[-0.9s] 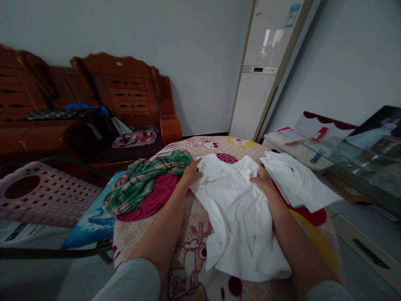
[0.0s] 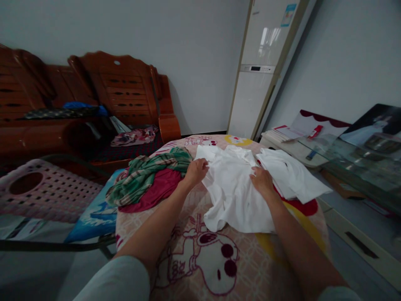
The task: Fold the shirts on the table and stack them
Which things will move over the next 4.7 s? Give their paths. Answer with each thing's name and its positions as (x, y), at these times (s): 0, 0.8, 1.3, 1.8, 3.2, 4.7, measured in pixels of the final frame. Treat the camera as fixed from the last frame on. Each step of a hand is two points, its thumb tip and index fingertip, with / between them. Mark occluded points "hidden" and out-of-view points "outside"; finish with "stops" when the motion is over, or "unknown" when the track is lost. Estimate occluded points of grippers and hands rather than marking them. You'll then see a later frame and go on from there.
left hand: (207, 168)/(207, 166) (210, 206)/(205, 208) (200, 218)/(186, 226) (205, 191)/(200, 195) (195, 170)/(200, 165) (204, 158)/(203, 148)
right hand: (252, 174)/(252, 169) (276, 197)/(272, 188) (274, 192)/(271, 187) (212, 250)/(213, 238) (212, 203)/(209, 205) (221, 228)/(213, 228)

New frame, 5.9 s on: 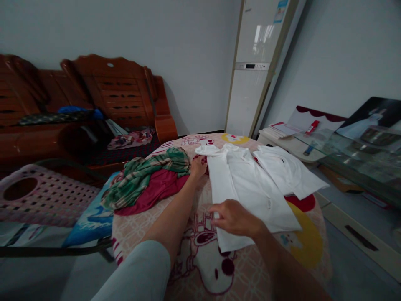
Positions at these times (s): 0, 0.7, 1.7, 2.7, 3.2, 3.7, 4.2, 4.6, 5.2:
white T-shirt: (243, 187) (245, 187) (227, 188) (230, 189) (228, 188) (232, 186) stops
left hand: (205, 163)/(206, 157) (215, 159)/(212, 149) (208, 162)/(206, 152) (222, 178)/(225, 170) (222, 177)/(225, 170) (221, 176)/(224, 170) (222, 176)/(224, 170) (220, 174)/(224, 170) (211, 172)/(215, 166)
right hand: (214, 224)/(214, 220) (217, 226)/(216, 227) (220, 197)/(218, 196) (275, 183)/(271, 180) (243, 189)/(240, 188) (229, 236)/(220, 232) (228, 235)/(224, 238) (222, 241)/(228, 245) (214, 222)/(224, 231)

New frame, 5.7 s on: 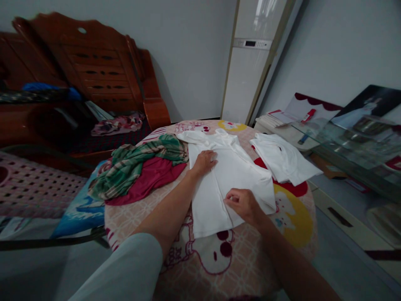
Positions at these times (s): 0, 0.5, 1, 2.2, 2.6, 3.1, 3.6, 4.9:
white T-shirt: (227, 176) (226, 178) (222, 176) (222, 180) (220, 179) (221, 176) (218, 163) (219, 176)
left hand: (215, 161)/(216, 155) (227, 159)/(228, 153) (237, 149)/(238, 144) (198, 158)/(200, 151) (203, 165)/(206, 161) (223, 233)/(224, 220) (208, 192)/(221, 185) (217, 208)/(232, 211)
right hand: (227, 200)/(228, 202) (258, 187)/(255, 187) (257, 190)/(252, 190) (273, 175)/(267, 178) (255, 188)/(252, 187) (257, 218)/(240, 206) (249, 184)/(243, 186) (248, 200)/(248, 207)

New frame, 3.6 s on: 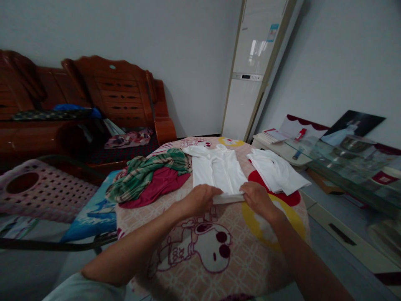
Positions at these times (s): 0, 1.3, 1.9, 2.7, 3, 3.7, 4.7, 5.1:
white T-shirt: (218, 174) (219, 185) (221, 209) (219, 205) (219, 206) (219, 204) stops
left hand: (209, 199)/(221, 193) (217, 214)/(231, 217) (201, 159)/(202, 158) (195, 159)/(195, 158) (194, 160)/(195, 160) (192, 161)/(195, 158) (190, 155)/(193, 154) (189, 159)/(192, 157)
right hand: (245, 193)/(241, 195) (245, 207)/(245, 214) (223, 164)/(226, 158) (247, 160)/(244, 157) (238, 162)/(237, 161) (236, 162)/(237, 155) (227, 160)/(226, 160) (208, 174)/(207, 177)

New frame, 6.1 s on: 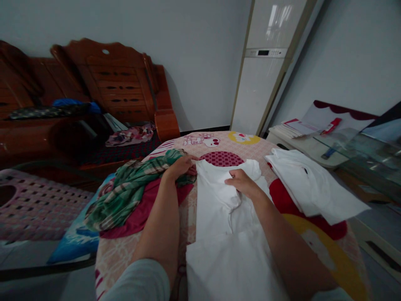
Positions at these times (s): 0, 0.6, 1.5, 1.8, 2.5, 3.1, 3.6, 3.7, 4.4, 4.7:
left hand: (194, 165)/(200, 161) (199, 167)/(205, 165) (198, 164)/(202, 164) (200, 163)/(203, 162) (234, 203)/(236, 202) (227, 177)/(231, 176) (198, 162)/(204, 161) (199, 163)/(204, 162) (199, 163)/(201, 164) (196, 162)/(198, 163)
right hand: (226, 183)/(229, 183) (233, 180)/(232, 180) (239, 172)/(241, 176) (245, 176)/(244, 176) (242, 177)/(243, 176) (242, 177)/(243, 176) (243, 177)/(243, 177) (242, 176)/(243, 176) (232, 174)/(232, 174) (232, 174)/(232, 173)

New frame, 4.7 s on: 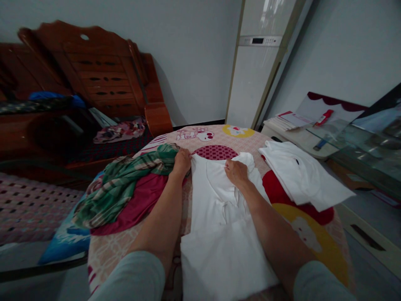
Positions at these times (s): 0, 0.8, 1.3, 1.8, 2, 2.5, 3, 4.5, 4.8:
left hand: (190, 157)/(191, 157) (234, 175)/(238, 171) (239, 188)/(241, 174) (242, 168)/(241, 171) (240, 170)/(237, 172) (230, 163)/(226, 167) (230, 175)/(234, 174) (239, 156)/(234, 156) (238, 157)/(233, 156)
right hand: (226, 167)/(226, 166) (249, 160)/(245, 158) (249, 168)/(245, 167) (241, 157)/(237, 153) (242, 157)/(243, 159) (243, 172)/(240, 174) (249, 154)/(249, 159) (246, 170)/(249, 171) (249, 170)/(250, 172)

